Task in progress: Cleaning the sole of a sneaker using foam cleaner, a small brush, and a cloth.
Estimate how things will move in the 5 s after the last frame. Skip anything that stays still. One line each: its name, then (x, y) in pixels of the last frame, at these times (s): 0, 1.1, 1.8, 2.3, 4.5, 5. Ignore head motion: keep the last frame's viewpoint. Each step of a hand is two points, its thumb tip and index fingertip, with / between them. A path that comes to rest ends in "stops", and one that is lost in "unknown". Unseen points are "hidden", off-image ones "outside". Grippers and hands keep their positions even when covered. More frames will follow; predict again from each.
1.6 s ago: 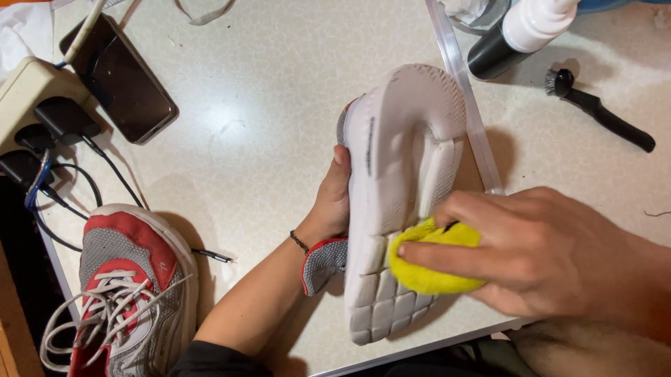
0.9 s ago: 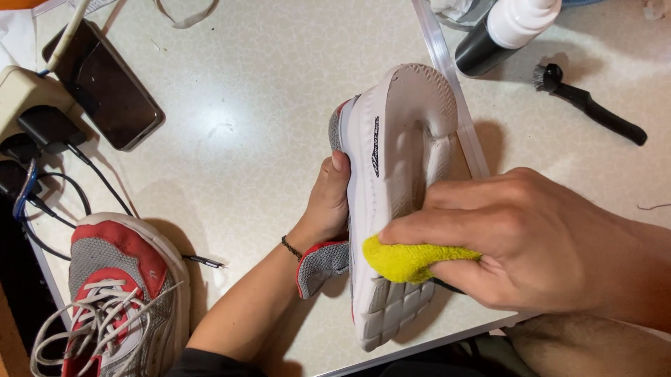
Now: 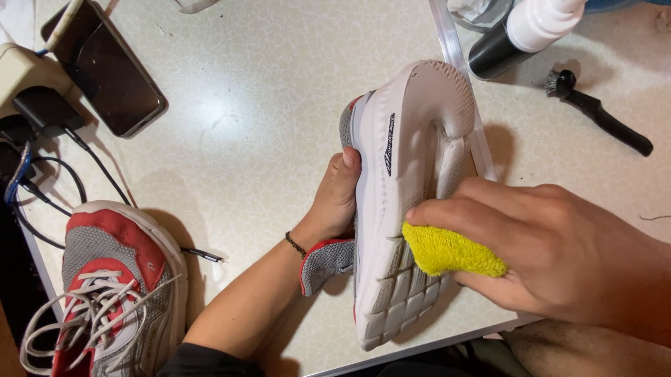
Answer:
yellow cleaning cloth: (449, 251) (417, 273) (434, 263) (435, 265) (648, 99) (648, 99)
left hand: (353, 150)/(382, 182) (345, 145)/(395, 147) (362, 151)/(364, 194) (355, 149)/(353, 193) (345, 135)/(398, 154) (332, 146)/(374, 134)
right hand: (458, 279)/(414, 216) (411, 247)/(402, 234) (445, 270)/(416, 232) (452, 273)/(419, 225) unknown

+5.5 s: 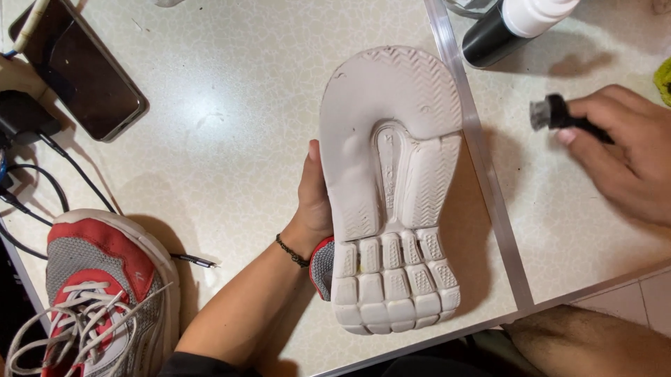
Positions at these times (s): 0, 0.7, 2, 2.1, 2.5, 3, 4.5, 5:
grey and red sneaker without laces: (389, 191) (383, 178) (393, 184) (385, 183) (383, 183) (387, 180) (387, 187) (391, 186)
small black brush: (589, 126) (508, 194) (471, 203) (469, 206) (489, 210) (483, 213) (547, 203) (539, 195)
left hand: (316, 142)/(380, 125) (296, 152)/(375, 124) (307, 152)/(377, 120) (301, 150)/(378, 125) (300, 149)/(380, 127) (301, 150)/(377, 129) (302, 152)/(377, 127) (306, 151)/(380, 127)
right hand: (563, 133)/(554, 118) (494, 207)/(477, 197) (446, 242)/(449, 196) (480, 210)/(445, 194) (477, 221)/(456, 205) (500, 241)/(457, 201) (493, 228)/(457, 198) (481, 222)/(455, 197)

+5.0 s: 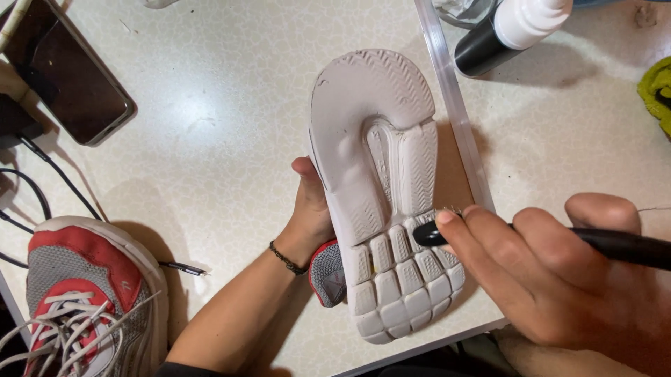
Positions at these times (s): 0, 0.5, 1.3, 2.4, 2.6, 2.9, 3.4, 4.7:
grey and red sneaker without laces: (384, 197) (378, 197) (377, 199) (369, 200) (364, 200) (379, 204) (383, 196) (380, 198)
small black brush: (545, 239) (551, 246) (548, 250) (599, 267) (594, 267) (575, 249) (562, 258) (558, 247)
left hand: (299, 163)/(373, 137) (294, 163)/(371, 137) (291, 161)/(374, 134) (288, 168)/(360, 133) (289, 165)/(364, 130) (300, 169)/(374, 134) stops
right hand: (475, 237)/(449, 211) (477, 247)/(445, 211) (447, 240)/(441, 211) (459, 238)/(460, 219) (464, 249)/(457, 229) (469, 240)/(454, 212) (565, 215)/(459, 205) (465, 247)/(445, 209)

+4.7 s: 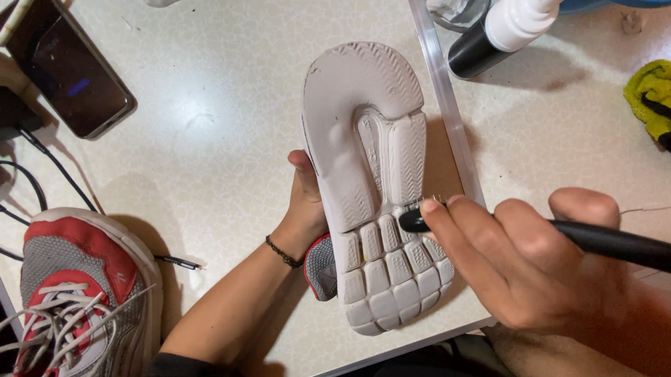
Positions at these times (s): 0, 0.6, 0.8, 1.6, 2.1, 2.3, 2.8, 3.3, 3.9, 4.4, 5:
small black brush: (540, 231) (553, 234) (546, 227) (540, 232) (561, 248) (563, 230) (530, 218) (540, 227) (541, 223) (532, 227) (526, 231)
left hand: (295, 157)/(366, 129) (298, 155)/(364, 130) (300, 159)/(365, 144) (301, 158)/(370, 141) (282, 152)/(357, 136) (279, 153)/(360, 129) (305, 162)/(369, 124) (299, 157)/(359, 117) (306, 162)/(368, 120) (297, 157)/(364, 125) (298, 157)/(365, 124)
right hand: (453, 233)/(435, 198) (447, 227)/(443, 199) (442, 226)/(436, 195) (448, 231)/(438, 202) (492, 267)/(492, 232) (488, 245)/(492, 209) (423, 228)/(427, 198) (422, 238)/(424, 212) (425, 229)/(426, 199) (424, 240)/(421, 211) (417, 232)/(422, 210)

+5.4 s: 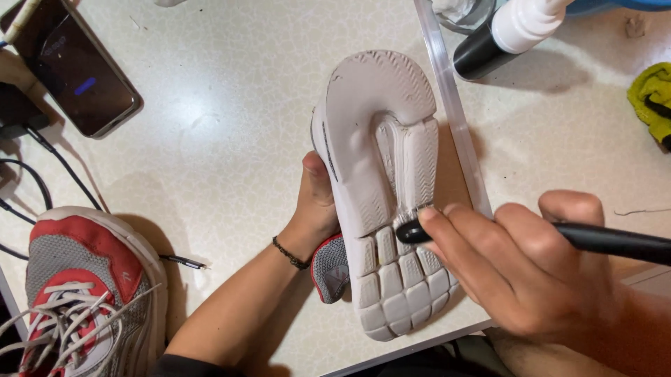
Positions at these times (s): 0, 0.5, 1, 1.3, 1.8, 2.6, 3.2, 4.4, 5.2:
grey and red sneaker without laces: (386, 196) (381, 192) (383, 190) (384, 196) (384, 193) (393, 202) (408, 212) (411, 206) (406, 212)
small black brush: (540, 235) (544, 236) (538, 224) (549, 229) (542, 227) (567, 210) (638, 228) (618, 196) (575, 212)
left hand: (309, 158)/(371, 122) (305, 156)/(370, 128) (305, 158)/(371, 132) (308, 159)/(374, 131) (310, 157)/(372, 125) (323, 159)/(374, 135) (256, 105)/(214, 90) (393, 160)/(369, 159) (348, 194)/(379, 165)
right hand: (431, 245)/(431, 209) (434, 242)/(435, 207) (429, 234)/(436, 200) (433, 237)/(438, 204) (432, 232)/(436, 200) (447, 224)/(447, 193) (525, 228)/(527, 205) (506, 206)/(515, 183) (460, 241)/(468, 215)

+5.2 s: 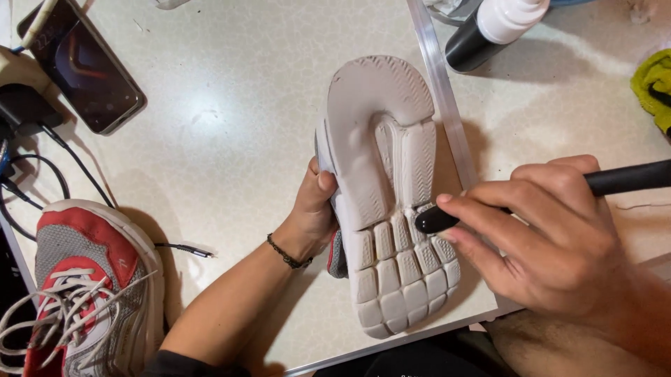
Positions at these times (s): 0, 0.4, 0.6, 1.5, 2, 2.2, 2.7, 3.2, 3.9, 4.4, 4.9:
grey and red sneaker without laces: (387, 197) (370, 185) (368, 180) (373, 194) (369, 181) (364, 181) (366, 179) (366, 183) (369, 185) stops
small black brush: (550, 193) (506, 199) (505, 197) (525, 207) (502, 203) (484, 195) (498, 226) (505, 229) (507, 208) (507, 191) (502, 194)
left hand: (330, 180)/(366, 154) (327, 160)/(350, 177) (317, 151)/(329, 184) (293, 133)/(350, 106) (294, 131)/(349, 110) (315, 144)/(318, 178) (321, 141)/(317, 178) (321, 143)/(320, 183) (323, 146)/(322, 184) (328, 146)/(327, 186) (325, 149)/(318, 186)
right hand: (440, 225)/(447, 199) (412, 207)/(415, 185) (412, 215)/(412, 192) (494, 211)/(471, 211) (423, 248)/(418, 213) (393, 223)/(392, 189) (397, 241)/(400, 214) (395, 261)/(400, 227) (391, 233)/(401, 200) (396, 221)/(408, 188) (390, 224)/(395, 189)

